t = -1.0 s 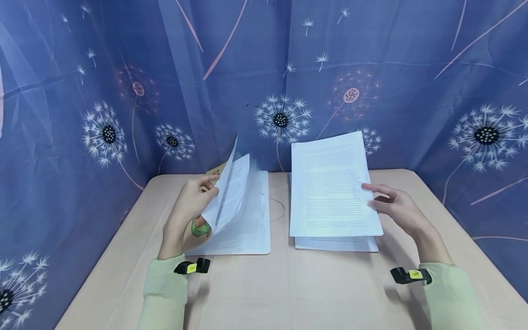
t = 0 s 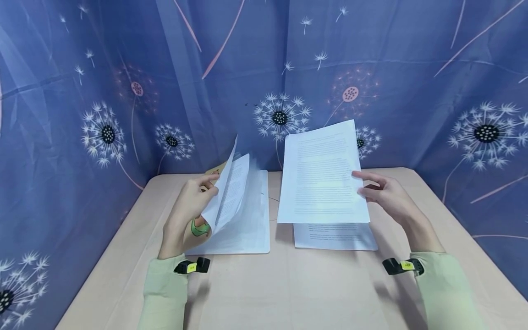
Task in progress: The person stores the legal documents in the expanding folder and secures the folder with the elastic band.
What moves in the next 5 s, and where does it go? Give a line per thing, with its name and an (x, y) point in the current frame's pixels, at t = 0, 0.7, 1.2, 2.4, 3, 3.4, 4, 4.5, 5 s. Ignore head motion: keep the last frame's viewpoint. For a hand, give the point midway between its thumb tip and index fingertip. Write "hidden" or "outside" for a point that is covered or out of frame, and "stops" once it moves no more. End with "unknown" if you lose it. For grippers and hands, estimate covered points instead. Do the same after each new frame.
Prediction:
printed white document sheet: (322, 175) (311, 171) (300, 166) (288, 177) (279, 180) (274, 182) (266, 185) (261, 186) (261, 187)
right hand: (357, 181) (346, 176) (336, 171) (322, 183) (312, 185) (307, 185) (297, 186) (291, 186) (291, 186)

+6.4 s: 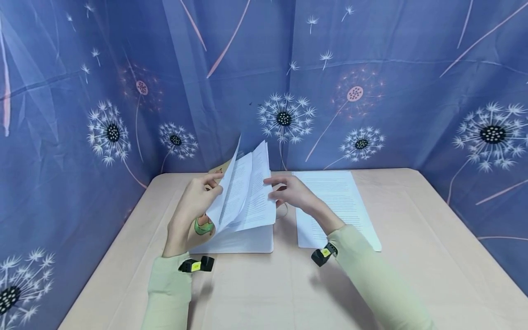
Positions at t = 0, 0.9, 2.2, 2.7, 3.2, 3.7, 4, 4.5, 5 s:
printed white document sheet: (254, 193) (249, 198) (244, 211) (244, 211) hidden hidden hidden hidden hidden
right hand: (269, 189) (255, 192) (248, 199) (254, 197) (281, 196) (300, 199) (316, 199) (332, 200) (342, 198)

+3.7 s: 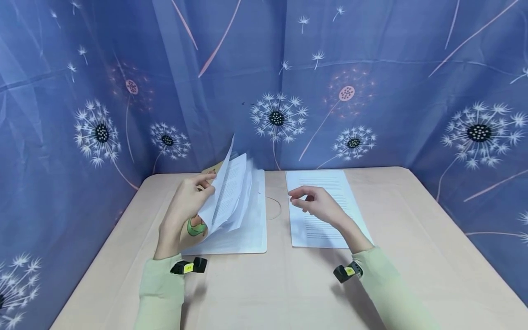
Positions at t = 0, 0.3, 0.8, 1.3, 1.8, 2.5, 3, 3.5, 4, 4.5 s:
right hand: (293, 198) (309, 198) (325, 199) (335, 197) (340, 197) (346, 199) (348, 201) (352, 203) (354, 206) (356, 207)

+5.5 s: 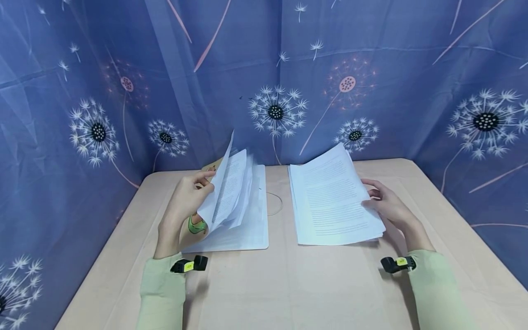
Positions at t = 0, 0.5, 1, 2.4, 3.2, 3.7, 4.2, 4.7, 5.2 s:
printed white document sheet: (332, 198) (334, 200) (337, 201) (342, 200) (337, 206) (334, 207) (335, 200) (337, 195) (337, 188)
right hand: (365, 191) (364, 191) (366, 197) (374, 205) (370, 201) (361, 203) (363, 195) (367, 190) (369, 185)

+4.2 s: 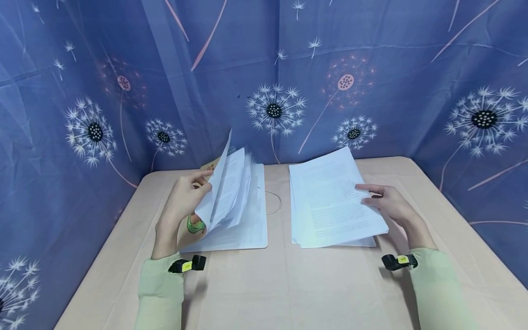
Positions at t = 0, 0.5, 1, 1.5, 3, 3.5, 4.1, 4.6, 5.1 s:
printed white document sheet: (334, 199) (335, 193) (336, 186) (331, 180) (307, 168) (299, 168) (294, 173) (289, 175) (293, 178)
right hand: (362, 194) (366, 188) (368, 183) (362, 177) (338, 163) (330, 164) (324, 169) (320, 171) (323, 175)

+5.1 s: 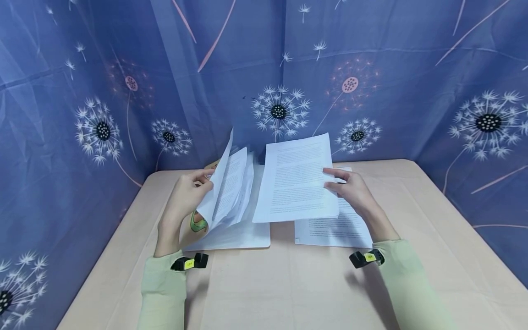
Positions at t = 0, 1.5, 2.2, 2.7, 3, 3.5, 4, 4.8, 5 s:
printed white document sheet: (297, 179) (272, 188) (265, 190) (260, 191) (257, 193) (253, 195) (251, 197) (247, 207) (245, 207)
right hand: (326, 176) (300, 182) (285, 185) (275, 186) (269, 188) (262, 191) (260, 192) (251, 202) (249, 202)

